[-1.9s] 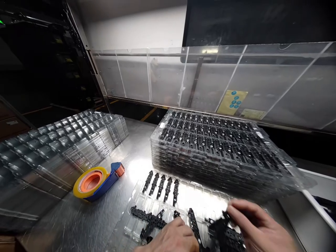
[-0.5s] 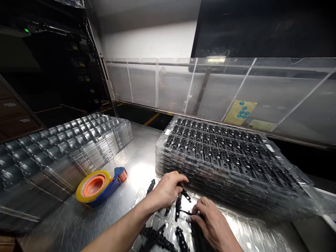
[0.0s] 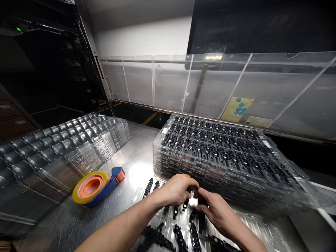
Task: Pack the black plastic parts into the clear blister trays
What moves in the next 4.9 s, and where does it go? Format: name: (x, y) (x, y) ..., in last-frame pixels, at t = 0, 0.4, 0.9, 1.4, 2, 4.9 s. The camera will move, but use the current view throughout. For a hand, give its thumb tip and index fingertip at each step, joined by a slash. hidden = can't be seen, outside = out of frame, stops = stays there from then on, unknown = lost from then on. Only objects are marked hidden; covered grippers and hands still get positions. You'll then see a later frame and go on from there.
black plastic part: (186, 201) (185, 212) (184, 216) (193, 218) stops
black plastic part: (200, 213) (194, 206) (192, 216) (203, 222) stops
black plastic part: hidden hidden hidden outside (223, 237) outside
black plastic part: hidden hidden hidden (197, 250) (237, 244) outside
left hand: (191, 196)/(200, 192) (184, 204)/(194, 193) (184, 209)/(186, 209) (181, 239)/(177, 243) (208, 208)/(217, 213) (232, 241)/(235, 242)
right hand: (201, 206)/(197, 204) (199, 211)/(191, 197) (196, 211)/(189, 201) (196, 245)/(193, 241) (228, 222)/(229, 225) outside

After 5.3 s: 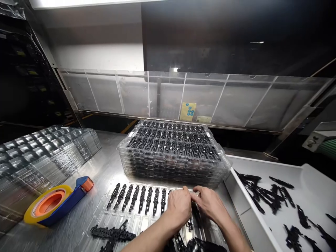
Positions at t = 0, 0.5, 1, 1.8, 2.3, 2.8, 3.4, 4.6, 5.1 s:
black plastic part: (190, 220) (187, 211) (185, 202) (188, 211) (183, 207) (179, 204) stops
black plastic part: (196, 210) (193, 207) (192, 201) (192, 201) (192, 206) (186, 208) stops
black plastic part: hidden hidden hidden hidden hidden outside (198, 209) (196, 215) (192, 216)
black plastic part: hidden hidden hidden hidden hidden (211, 249) (213, 214) (202, 214) (202, 214)
left hand: (185, 201)/(185, 193) (183, 204)/(184, 206) (179, 201)/(181, 206) (193, 211)/(188, 205) (188, 208)/(186, 206) (187, 250)/(183, 250) (183, 217)/(190, 220) (189, 225)/(188, 226) (157, 251)/outside
right hand: (192, 192)/(193, 195) (196, 204)/(193, 201) (190, 212)/(189, 222) (196, 208)/(194, 200) (197, 208)/(196, 200) (212, 249)/(209, 249) (212, 217)/(207, 208) (207, 243)/(202, 224) outside

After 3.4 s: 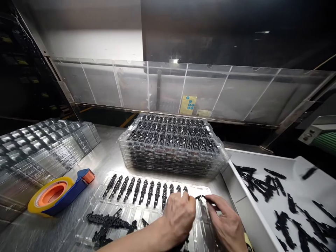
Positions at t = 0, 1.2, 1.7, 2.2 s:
black plastic part: (197, 198) (195, 203) (193, 203) (193, 203)
black plastic part: (211, 203) (201, 204) stops
black plastic part: hidden hidden (167, 232) (183, 238)
left hand: (182, 205)/(188, 208) (188, 213)/(187, 214) (158, 235)/(166, 238) (168, 230)/(174, 229)
right hand: (210, 205)/(205, 198) (204, 228)/(199, 212) (195, 245)/outside unknown

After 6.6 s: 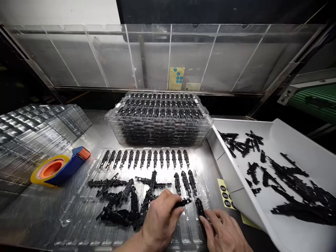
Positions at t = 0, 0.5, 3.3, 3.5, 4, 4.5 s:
black plastic part: (201, 213) (202, 217) (194, 204) (194, 204) (194, 204) hidden
black plastic part: (182, 203) (192, 223) (167, 212) stops
black plastic part: hidden hidden (186, 208) (168, 209) (157, 197) (170, 213)
left hand: (180, 208)/(185, 204) (192, 207)/(197, 201) (143, 190)/(149, 186) (141, 192)/(148, 188) (139, 193)/(144, 184) (170, 200)/(169, 201)
right hand: (202, 218)/(204, 207) (206, 218)/(204, 205) (193, 204)/(202, 216) (177, 191)/(185, 201) (195, 205)/(201, 210) (174, 182)/(182, 197)

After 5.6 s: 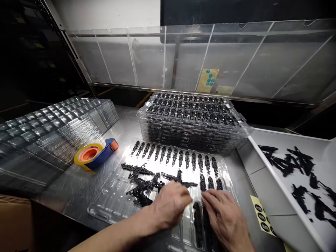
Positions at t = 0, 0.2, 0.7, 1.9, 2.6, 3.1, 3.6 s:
black plastic part: (179, 176) (181, 175) (185, 171) (180, 180) stops
black plastic part: hidden hidden hidden (169, 163) (171, 183) (169, 179) (169, 179)
black plastic part: hidden hidden hidden (164, 190) (177, 178) stops
black plastic part: hidden hidden hidden hidden hidden (162, 194) (168, 195)
left hand: (184, 200)/(188, 203) (178, 183)/(179, 183) (178, 182)/(186, 173) (165, 167)/(168, 163) (173, 175)/(172, 175) (162, 202)/(160, 192) (167, 196)/(161, 200)
right hand: (203, 198)/(200, 192) (198, 181)/(193, 182) (192, 193)/(193, 195) (168, 201)/(168, 194) (182, 170)/(176, 166) (173, 196)/(173, 194) unknown

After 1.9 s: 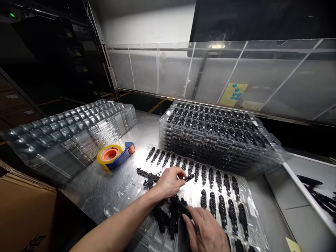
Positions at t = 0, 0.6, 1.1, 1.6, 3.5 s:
black plastic part: (188, 178) (188, 200) (186, 196) stops
black plastic part: (182, 208) (196, 197) stops
black plastic part: hidden hidden (178, 212) (188, 215) (180, 227)
left hand: (183, 181)/(186, 178) (190, 192)/(189, 191) (179, 221)/(177, 210) (186, 217)/(179, 220) (178, 239)/(182, 228)
right hand: (185, 221)/(184, 212) (200, 189)/(193, 182) (191, 217)/(190, 214) unknown

